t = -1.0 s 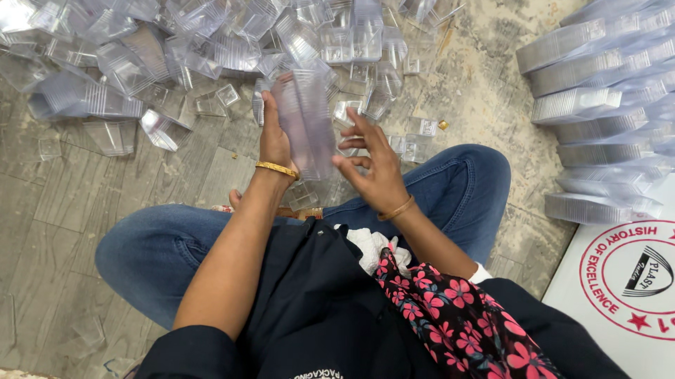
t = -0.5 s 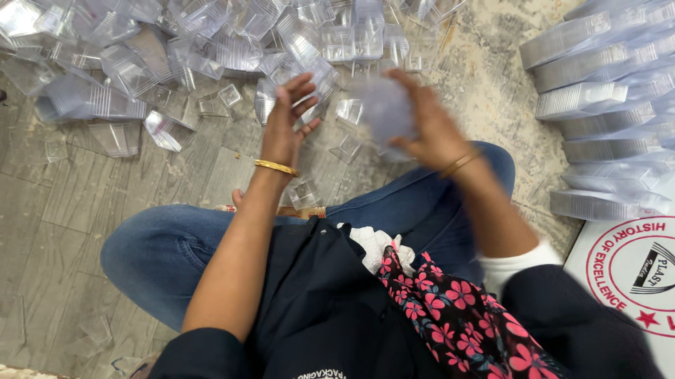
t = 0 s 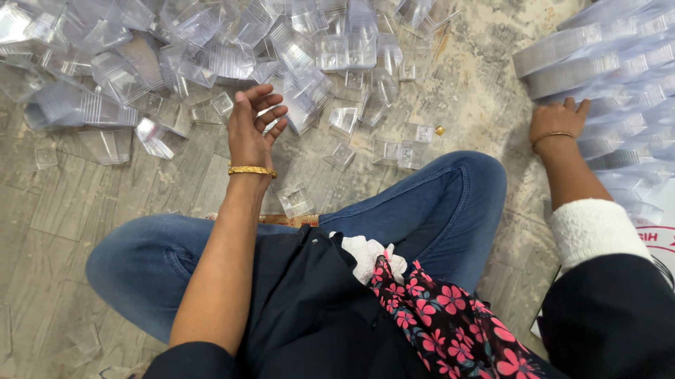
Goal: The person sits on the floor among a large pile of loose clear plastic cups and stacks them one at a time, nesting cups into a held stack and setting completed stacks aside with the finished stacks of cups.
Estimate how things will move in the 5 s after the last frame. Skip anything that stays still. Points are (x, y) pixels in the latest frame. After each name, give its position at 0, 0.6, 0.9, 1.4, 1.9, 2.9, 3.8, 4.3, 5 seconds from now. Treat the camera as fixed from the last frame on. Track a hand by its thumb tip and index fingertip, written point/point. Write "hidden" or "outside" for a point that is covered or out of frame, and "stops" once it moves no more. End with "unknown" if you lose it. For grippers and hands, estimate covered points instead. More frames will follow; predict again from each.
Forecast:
stack of nested clear plastic cups: (420, 133) (381, 126) (340, 153) (307, 145) (318, 150) (318, 145) (268, 122) (272, 121) (291, 131)
clear plastic cup: (398, 154) (392, 149) (390, 147) (387, 144) (370, 132) hidden hidden hidden hidden
short stack of clear plastic cups: hidden hidden hidden hidden hidden hidden (312, 124) (312, 120) (354, 124)
left hand: (238, 92)/(268, 89) (282, 102)/(300, 102) (335, 142)/(340, 131) (310, 116)/(310, 116) (328, 133)/(325, 127) (317, 119)/(318, 122) (262, 87)/(263, 87) (261, 89)/(263, 95) (294, 101)/(293, 101)
right hand: (537, 118)/(537, 115) (390, 119)/(390, 113) (364, 128)/(361, 124) (372, 145)/(382, 123) (392, 129)/(387, 125) (358, 122)/(349, 116) (361, 98)/(367, 64) (332, 128)/(324, 118) (373, 109)/(367, 103)

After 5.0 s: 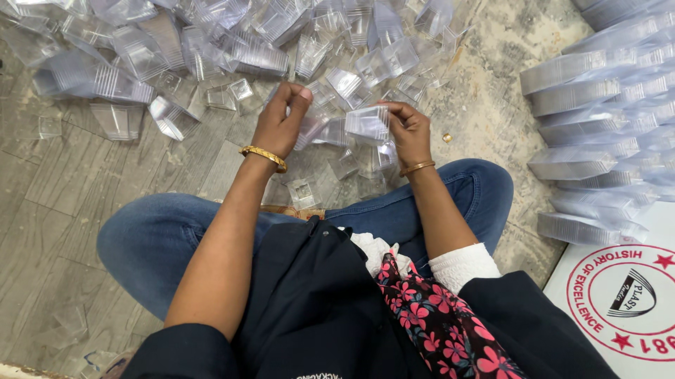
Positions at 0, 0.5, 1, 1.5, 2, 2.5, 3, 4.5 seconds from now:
stack of nested clear plastic cups: (311, 124) (356, 151) (325, 124) (344, 168) (338, 163) (308, 126) (320, 134) (330, 158)
short stack of clear plastic cups: (367, 124) (372, 140) hidden hidden hidden hidden hidden hidden
small bunch of clear plastic cups: hidden hidden (370, 120) (370, 120) (370, 120) (367, 124) (393, 132) (354, 129)
left hand: (309, 96)/(307, 97) (363, 144)/(367, 104) (316, 92)/(318, 93) (358, 141)/(359, 132) (346, 140)/(346, 119) (301, 91)/(306, 90) (319, 105)/(320, 101) (332, 112)/(349, 112)
right hand: (383, 113)/(378, 106) (381, 121)/(369, 111) (390, 159)/(389, 146) (384, 138)/(382, 135) (394, 136)/(391, 131) (375, 125)/(374, 112) (408, 121)/(405, 119) (379, 141)/(374, 129)

